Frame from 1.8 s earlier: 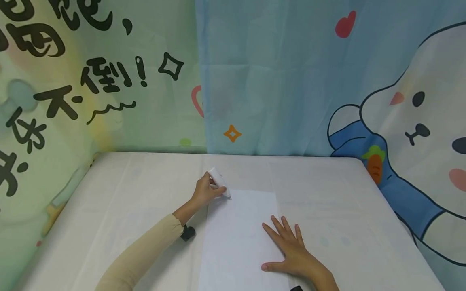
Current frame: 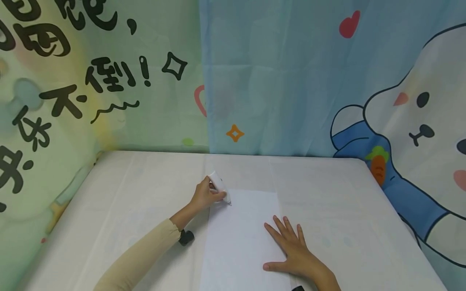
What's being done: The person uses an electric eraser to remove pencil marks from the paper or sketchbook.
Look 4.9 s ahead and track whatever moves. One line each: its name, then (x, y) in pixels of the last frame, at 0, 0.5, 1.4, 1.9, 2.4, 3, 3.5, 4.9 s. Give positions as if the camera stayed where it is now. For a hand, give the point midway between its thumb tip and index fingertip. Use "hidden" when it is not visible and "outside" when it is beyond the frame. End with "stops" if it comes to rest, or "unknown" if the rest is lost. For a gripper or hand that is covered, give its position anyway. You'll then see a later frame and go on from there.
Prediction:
white electric eraser: (221, 188) (221, 186) (221, 188) (219, 191) (220, 192) (221, 188) (221, 184) (218, 198)
left hand: (238, 185) (239, 185) (238, 186) (236, 189) (238, 188) (238, 186) (239, 183) (236, 195)

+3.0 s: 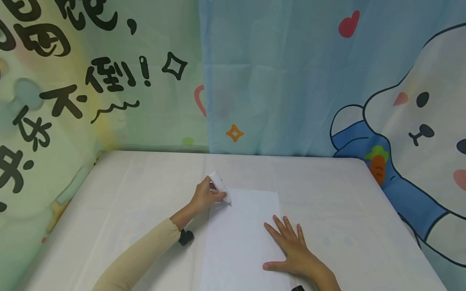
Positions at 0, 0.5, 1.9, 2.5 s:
white electric eraser: (221, 188) (221, 184) (218, 198) (203, 211)
left hand: (238, 186) (239, 183) (236, 195) (222, 203)

